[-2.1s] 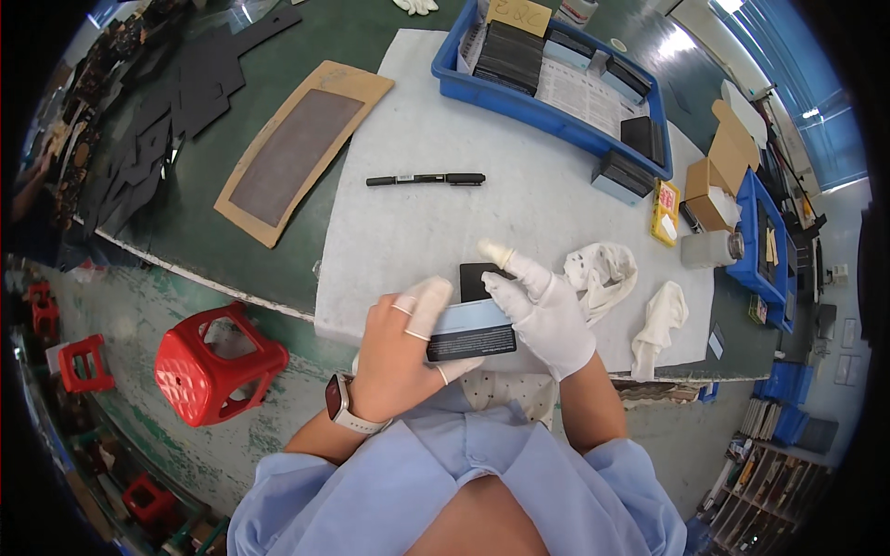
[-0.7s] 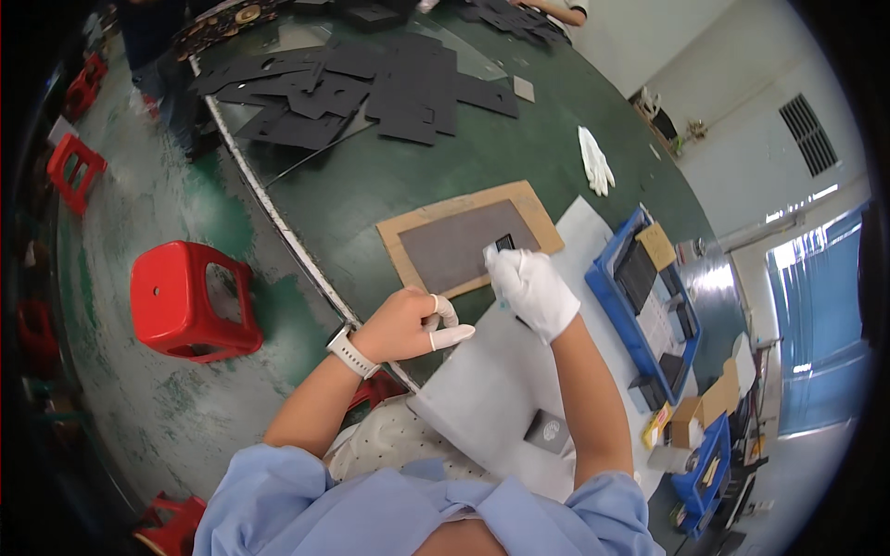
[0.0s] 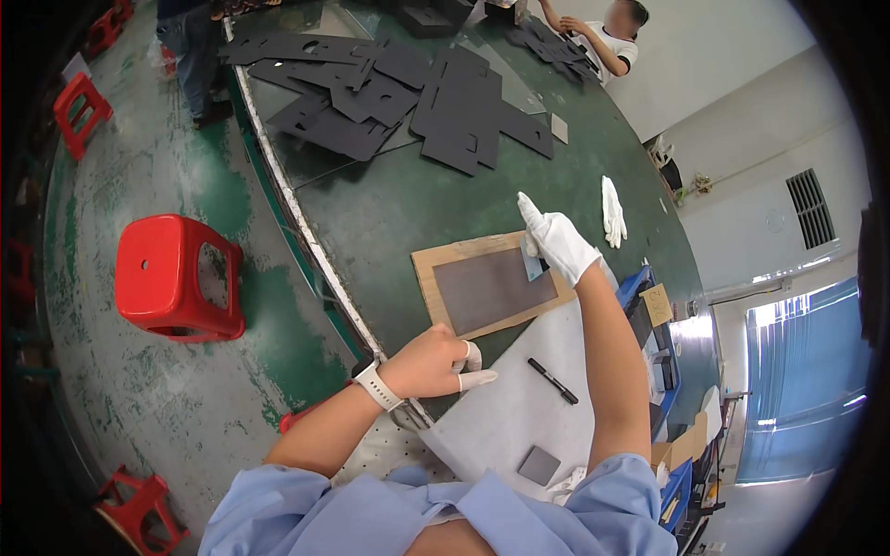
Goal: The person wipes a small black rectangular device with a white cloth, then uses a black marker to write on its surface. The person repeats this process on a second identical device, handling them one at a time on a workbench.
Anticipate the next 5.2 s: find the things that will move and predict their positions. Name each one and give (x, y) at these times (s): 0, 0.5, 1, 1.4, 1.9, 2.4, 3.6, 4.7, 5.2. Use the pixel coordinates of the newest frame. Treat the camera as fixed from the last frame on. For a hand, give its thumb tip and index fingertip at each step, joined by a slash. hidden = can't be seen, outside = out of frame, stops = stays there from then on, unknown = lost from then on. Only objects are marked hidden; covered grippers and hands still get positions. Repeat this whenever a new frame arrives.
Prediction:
black card with round emblem and blue-striped back: (533, 259) (537, 265) (532, 380) (540, 431) (536, 460) (548, 441) (543, 467) (530, 424) (538, 453)
left hand: (490, 384)/(468, 377) (491, 379)/(470, 373) (487, 428)/(494, 346) (505, 449)/(530, 405) (516, 475)/(538, 430) (520, 474)/(541, 418) (525, 497)/(544, 451) (520, 486)/(519, 437) (526, 485)/(540, 432)
right hand: (516, 211)/(532, 260) (528, 198)/(543, 249) (519, 412)/(508, 418) (536, 464)/(520, 443) (565, 450)/(574, 418) (526, 472)/(538, 433) (584, 439)/(584, 416) (558, 429)/(577, 402) (586, 428)/(601, 405)

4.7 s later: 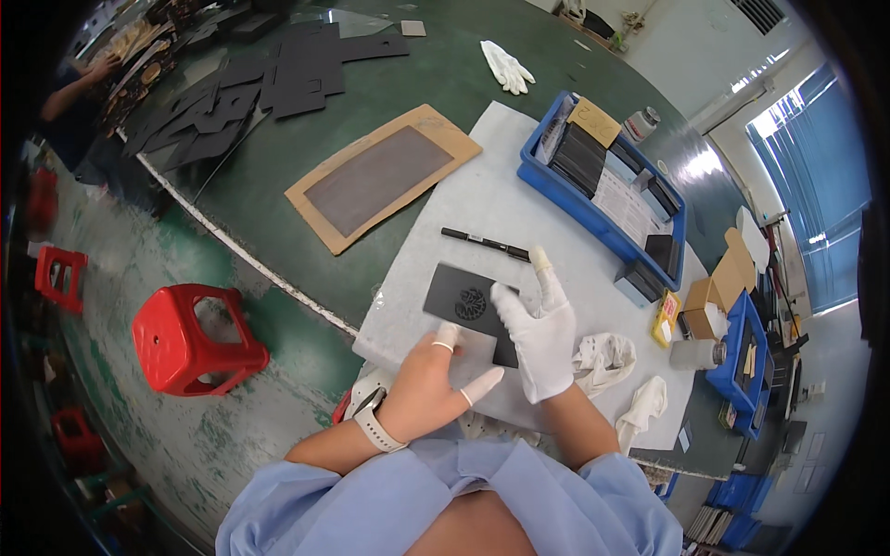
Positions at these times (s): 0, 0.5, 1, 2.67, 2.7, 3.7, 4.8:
black card with round emblem and blue-striped back: (469, 300) (487, 331) (490, 356) (428, 322) stops
black marker pen: (489, 243) (489, 243) (489, 243) (489, 243) (489, 243) (489, 243) (504, 394)
small black marker cap: (452, 232) (452, 232) (452, 232) (452, 232) (452, 232) (452, 232) (449, 405)
left hand: (493, 381)/(467, 322) (491, 377)/(478, 305) (489, 399)/(493, 341) (414, 381)/(371, 307) (413, 382)/(368, 307) (376, 370)/(311, 323) (470, 418)/(459, 391)
right hand: (500, 293)/(528, 257) (541, 281)/(562, 250) (504, 310)/(519, 263) (445, 369)/(431, 328) (448, 365)/(434, 324) (423, 370)/(410, 335) (523, 400)/(509, 364)

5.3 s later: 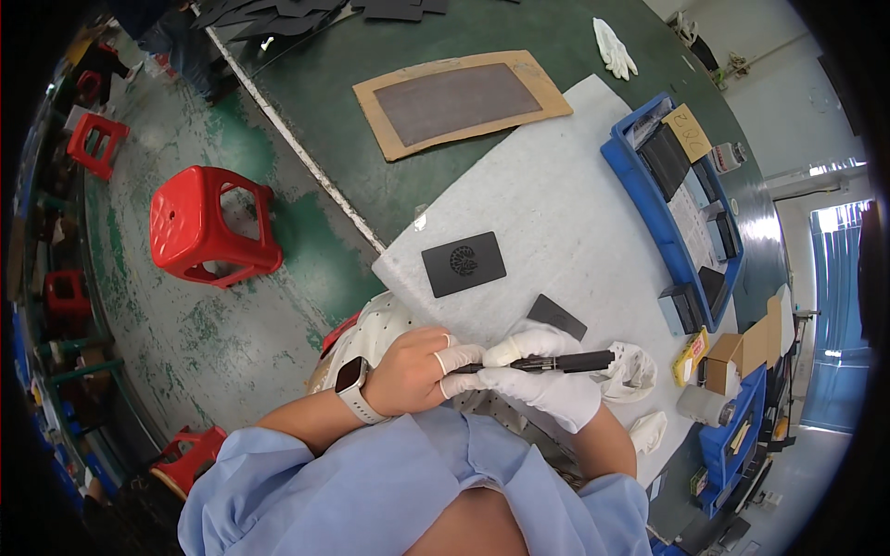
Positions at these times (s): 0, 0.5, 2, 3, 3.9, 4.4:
black marker pen: (545, 364) (464, 340) (514, 263) (516, 263) (520, 263) (534, 251)
small black marker cap: (466, 368) (350, 304) (384, 303) stops
left hand: (483, 388)/(482, 357) (377, 300)/(372, 288) (405, 302)/(408, 282) stops
right hand: (493, 380)/(500, 365) (455, 312)/(445, 273) (453, 274)/(458, 265) (452, 272)/(459, 266) (453, 271)/(459, 264) (464, 259)/(467, 250)

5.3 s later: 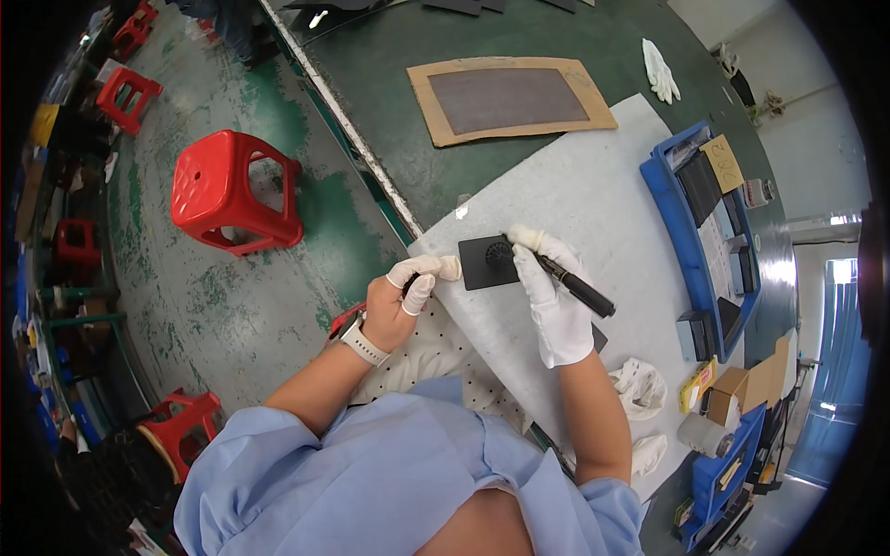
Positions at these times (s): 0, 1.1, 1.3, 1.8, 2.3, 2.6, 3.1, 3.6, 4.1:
black marker pen: (565, 278) (557, 273) (551, 276) (553, 275) (566, 277) (582, 271) (564, 289) (578, 280) (576, 284)
right hand: (515, 257)/(513, 239) (497, 272)/(504, 266) (495, 275)/(502, 268) (498, 272)/(502, 265) (512, 267)/(515, 256) (554, 249)/(557, 224) (537, 270)/(536, 239) (526, 274)/(528, 269) (525, 282)/(524, 277)

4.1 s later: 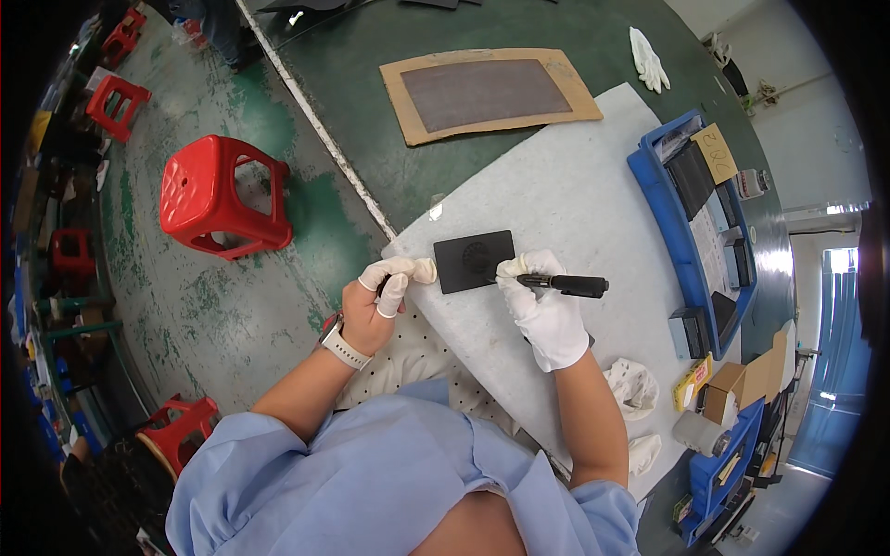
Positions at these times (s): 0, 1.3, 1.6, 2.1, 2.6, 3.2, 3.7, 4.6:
black marker pen: (559, 284) (555, 284) (553, 285) (553, 285) (560, 287) (767, 438) (738, 479) (733, 459)
left hand: (398, 278)/(410, 268) (413, 286)/(418, 271) (412, 285)/(417, 270) (412, 285)/(418, 270) (412, 285)/(418, 272) (394, 268)/(403, 259) (367, 235)/(377, 220) (396, 249)/(410, 246)
right hand: (505, 282)/(504, 277) (501, 283)/(503, 278) (501, 282)/(503, 276) (499, 282)/(503, 276) (506, 280)/(512, 274) (773, 416)/(769, 411) (737, 458)/(729, 461) (734, 445)/(727, 449)

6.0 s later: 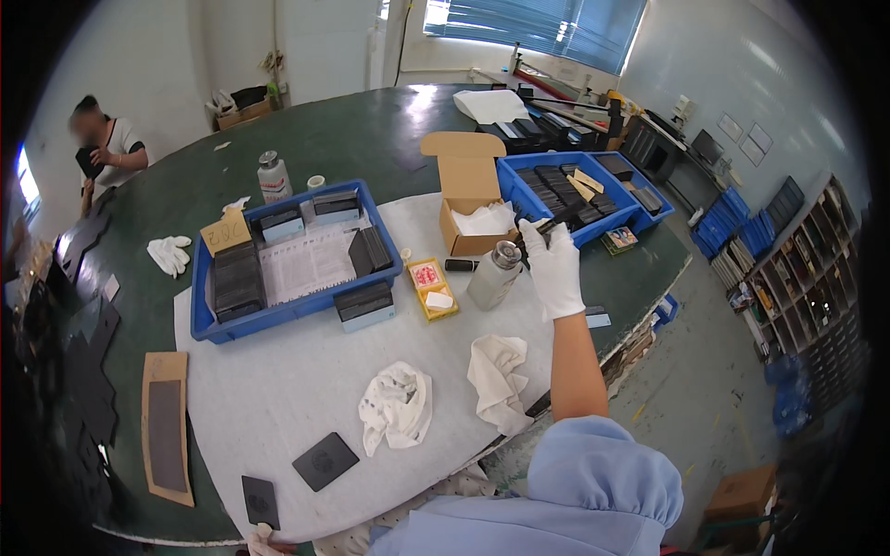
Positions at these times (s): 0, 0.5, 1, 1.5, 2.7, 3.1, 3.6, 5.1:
black marker pen: (553, 222) (485, 423) (467, 439) (478, 436) (268, 438) (288, 455) (290, 458) (293, 463)
left hand: (249, 539)/(258, 527) (260, 549)/(259, 536) (267, 549)/(264, 535) (271, 547)/(268, 535) (278, 534)/(272, 525) stops
right hand: (522, 226)/(529, 227) (446, 430)/(450, 425) (439, 446)/(436, 442) (446, 443)/(444, 441) (265, 471)/(259, 463) (287, 489)/(281, 481) (289, 490)/(281, 482) (279, 467)/(255, 467)

